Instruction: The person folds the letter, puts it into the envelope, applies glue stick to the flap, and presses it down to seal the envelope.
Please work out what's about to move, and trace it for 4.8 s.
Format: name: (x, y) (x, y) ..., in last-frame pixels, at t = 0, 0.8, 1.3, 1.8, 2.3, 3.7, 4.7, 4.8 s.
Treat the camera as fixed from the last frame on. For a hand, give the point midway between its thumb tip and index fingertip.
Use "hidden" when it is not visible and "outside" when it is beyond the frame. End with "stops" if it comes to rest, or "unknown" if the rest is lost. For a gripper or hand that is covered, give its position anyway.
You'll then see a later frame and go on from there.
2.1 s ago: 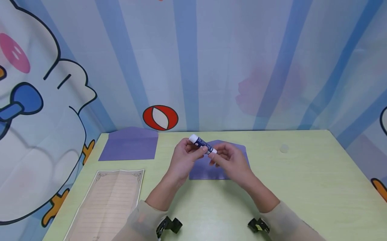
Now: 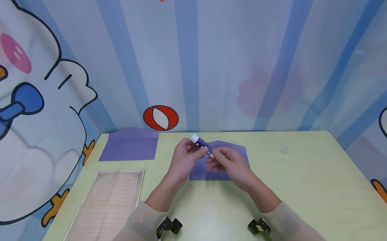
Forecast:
blue and white glue stick: (203, 145) (223, 135) (242, 138) (240, 150) (234, 152) (212, 154) (222, 154) (219, 154)
left hand: (202, 144) (204, 138) (200, 147) (202, 159) (202, 163) unknown
right hand: (208, 150) (224, 137) (241, 137) (237, 145) (231, 148) (208, 151) (218, 151) (214, 151)

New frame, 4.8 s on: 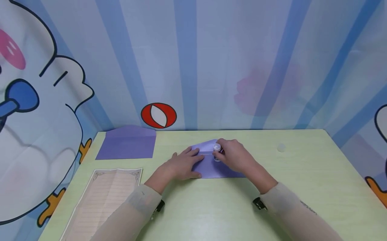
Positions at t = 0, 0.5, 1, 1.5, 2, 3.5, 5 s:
blue and white glue stick: (217, 152) (214, 152) (229, 150) (233, 141) (234, 134) (212, 139) (209, 140)
right hand: (213, 150) (210, 148) (223, 147) (230, 137) (234, 132) (215, 142) (216, 144)

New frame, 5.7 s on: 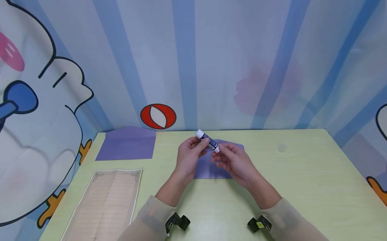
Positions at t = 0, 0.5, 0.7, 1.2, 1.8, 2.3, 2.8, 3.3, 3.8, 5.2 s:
blue and white glue stick: (208, 141) (209, 140) (208, 141) (208, 140) (209, 142) (208, 141) (208, 141) (208, 141) (205, 140) (190, 144)
left hand: (206, 137) (205, 136) (206, 137) (205, 137) (206, 138) (205, 137) (205, 137) (205, 136) (203, 135) (194, 139)
right hand: (215, 145) (214, 144) (215, 144) (215, 145) (216, 145) (215, 144) (215, 145) (215, 144) (223, 138) (271, 137)

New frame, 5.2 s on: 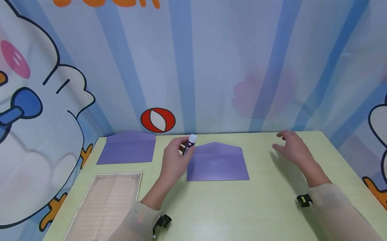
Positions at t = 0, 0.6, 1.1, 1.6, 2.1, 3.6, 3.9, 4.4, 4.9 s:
blue and white glue stick: (189, 147) (190, 149) (192, 151) (193, 153) (195, 152) (201, 157) (201, 157) (202, 157) (204, 159)
translucent glue stick cap: hidden (277, 146) (276, 148) (272, 143) (240, 143) (213, 154) (214, 154) (211, 156) (211, 156)
left hand: (193, 141) (193, 146) (195, 149) (195, 150) (197, 151) (202, 155) stops
right hand: (268, 139) (267, 143) (269, 146) (261, 140) (236, 141) (212, 151) (212, 151) (210, 153) (211, 154)

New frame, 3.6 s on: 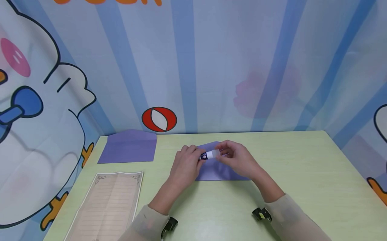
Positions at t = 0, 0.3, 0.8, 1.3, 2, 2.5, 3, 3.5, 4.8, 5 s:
blue and white glue stick: (203, 157) (203, 157) (204, 157) (205, 159) (207, 160) (205, 159) (201, 156) (204, 155) (243, 149) (254, 146)
translucent glue stick cap: (215, 154) (215, 154) (213, 156) (213, 157) (215, 158) (214, 155) (201, 144) (195, 147) (232, 141) (244, 139)
left hand: (204, 155) (204, 155) (205, 155) (207, 156) (209, 157) (207, 157) (202, 148) (200, 148) (196, 146) (191, 147)
right hand: (214, 151) (214, 151) (211, 153) (213, 154) (216, 155) (216, 150) (214, 147) (204, 155) (236, 148) (246, 146)

